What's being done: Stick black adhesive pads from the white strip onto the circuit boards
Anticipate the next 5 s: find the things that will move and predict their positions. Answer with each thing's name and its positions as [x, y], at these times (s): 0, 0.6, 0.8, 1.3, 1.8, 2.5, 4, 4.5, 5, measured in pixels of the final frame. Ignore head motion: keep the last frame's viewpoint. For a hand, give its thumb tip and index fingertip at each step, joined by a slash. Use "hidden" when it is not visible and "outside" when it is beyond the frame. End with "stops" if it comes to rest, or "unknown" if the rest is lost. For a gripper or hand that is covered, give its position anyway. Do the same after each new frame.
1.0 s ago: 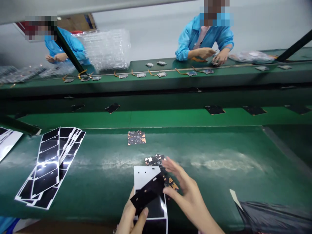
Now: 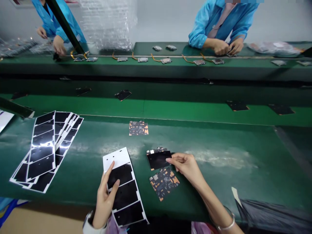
white backing strip with black pads: [124, 187] [124, 187] [124, 187] [124, 187] [123, 188] [117, 181] hidden hidden [156, 178]
black adhesive pad: [159, 159] [159, 159] [159, 159] [159, 159] [158, 159] [188, 114] [261, 114] stops
black adhesive pad: [120, 175] [120, 175] [120, 176] [120, 175] [119, 176] [113, 175] [208, 152] [186, 178] [167, 202]
black and copper circuit board: [158, 158] [158, 158] [158, 158] [158, 158] [158, 158] [190, 113] [262, 113] stops
black and copper circuit board: [164, 183] [164, 183] [164, 183] [164, 183] [164, 183] [164, 183] [164, 183] [171, 173] [170, 177]
left hand: [118, 177]/[112, 163] [117, 178]/[113, 164] [117, 178]/[113, 163] [117, 179]/[113, 165] [118, 178]/[113, 164] [109, 177]/[103, 163] unknown
right hand: [166, 158]/[170, 163] [166, 159]/[170, 163] [165, 159]/[169, 163] [165, 159]/[169, 163] [163, 158]/[171, 162] [193, 114]/[201, 118] [211, 175]/[195, 172] [170, 186]/[164, 169] [186, 196]/[175, 182]

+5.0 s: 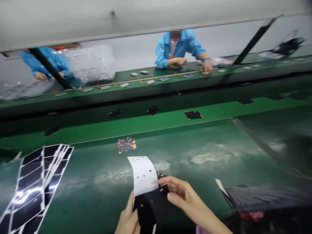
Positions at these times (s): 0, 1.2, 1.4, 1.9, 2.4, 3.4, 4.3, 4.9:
white backing strip with black pads: [145, 189] [118, 196] [118, 196] [119, 196] [119, 196] [118, 197] [122, 210] [147, 196]
black adhesive pad: [154, 206] [156, 185] [156, 185] [155, 185] [155, 185] [161, 180] [174, 117] [174, 117]
black adhesive pad: hidden [115, 190] [115, 189] [115, 190] [115, 189] [115, 190] [120, 208] [146, 187]
black and copper circuit board: [161, 180] [161, 180] [161, 180] [161, 180] [161, 180] [162, 179] [174, 117] [174, 117]
black and copper circuit board: [127, 145] [127, 145] [127, 145] [127, 145] [127, 145] [127, 145] [130, 153] [142, 159]
left hand: [140, 209]/[149, 196] [113, 192]/[112, 184] [113, 193]/[111, 184] [113, 193]/[111, 185] [113, 193]/[111, 185] [113, 192]/[111, 183] [113, 214]/[96, 197] [145, 210]/[146, 196]
right hand: [166, 194]/[160, 187] [163, 182]/[173, 189] [163, 182]/[172, 189] [162, 182]/[173, 190] [162, 182]/[173, 190] [166, 196]/[168, 175] [135, 163]/[130, 153] [148, 200]/[145, 187]

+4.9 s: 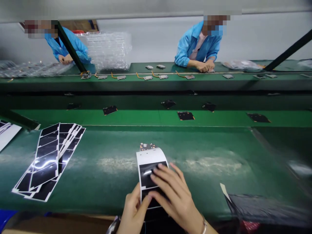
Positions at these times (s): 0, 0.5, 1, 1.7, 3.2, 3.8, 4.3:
white backing strip with black pads: [153, 182] [146, 178] [147, 178] [129, 174] [113, 166] stops
black adhesive pad: [152, 174] [152, 183] [143, 176] [141, 160] [149, 152] stops
left hand: [149, 194]/[150, 183] [152, 202]/[156, 194] [138, 194]/[137, 180] [122, 177]/[127, 167] [111, 169]/[107, 164] stops
right hand: [155, 186]/[154, 173] [155, 187]/[152, 190] [142, 215]/[139, 179] [148, 154]/[151, 156] [153, 147]/[157, 150] stops

